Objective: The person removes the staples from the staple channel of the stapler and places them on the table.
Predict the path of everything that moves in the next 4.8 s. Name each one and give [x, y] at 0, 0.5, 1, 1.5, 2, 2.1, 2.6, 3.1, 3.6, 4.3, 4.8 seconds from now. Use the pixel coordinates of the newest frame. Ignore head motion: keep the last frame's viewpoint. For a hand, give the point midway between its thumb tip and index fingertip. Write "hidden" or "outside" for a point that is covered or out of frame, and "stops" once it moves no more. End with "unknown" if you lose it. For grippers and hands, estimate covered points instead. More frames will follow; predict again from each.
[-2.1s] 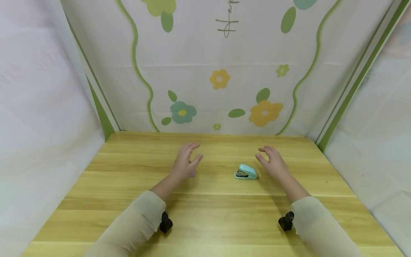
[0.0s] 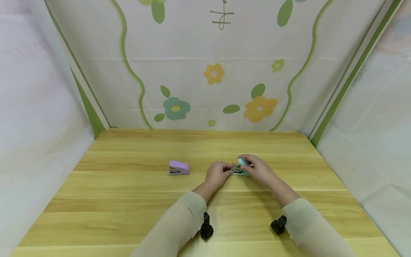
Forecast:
mint green mini stapler: [241, 168] [243, 170] [247, 170] [249, 170] [249, 170] [250, 170] [249, 170] [248, 171] [249, 169] [253, 167] [254, 167]
right hand: [240, 163] [246, 161] [256, 159] [263, 160] [267, 163] [267, 163] [271, 158] [255, 165] [243, 171] stops

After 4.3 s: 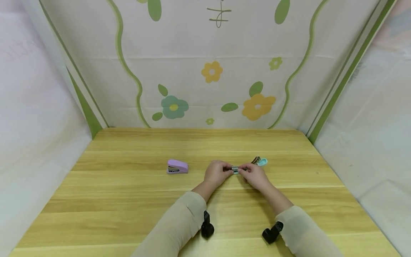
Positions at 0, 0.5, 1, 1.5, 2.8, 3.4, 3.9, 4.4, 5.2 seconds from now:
silver strip of staples: hidden hidden hidden [244, 167] [245, 181] stops
left hand: [234, 171] [234, 171] [234, 171] [234, 171] [234, 170] [234, 171] [229, 165] [188, 159] [168, 168]
right hand: [239, 170] [239, 169] [237, 167] [241, 167] [249, 182] [249, 177] [239, 166] [216, 161] [185, 160]

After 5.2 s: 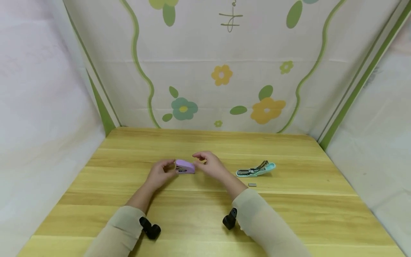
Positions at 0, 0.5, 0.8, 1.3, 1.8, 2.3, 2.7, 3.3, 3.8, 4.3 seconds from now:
purple mini stapler: [185, 167] [183, 167] [182, 167] [182, 166] [187, 168] [189, 169] [193, 168] stops
right hand: [192, 160] [178, 164] [177, 163] [179, 161] [188, 160] [196, 158] [204, 159] [207, 162] [206, 160] [184, 171]

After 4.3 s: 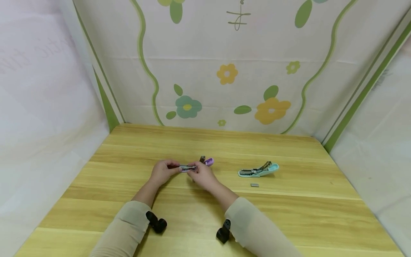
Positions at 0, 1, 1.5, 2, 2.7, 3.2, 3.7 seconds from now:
silver strip of staples: hidden hidden hidden [185, 165] [190, 168] [196, 182] [196, 184]
right hand: [187, 169] [184, 168] [182, 166] [182, 164] [188, 170] [197, 182] [199, 187]

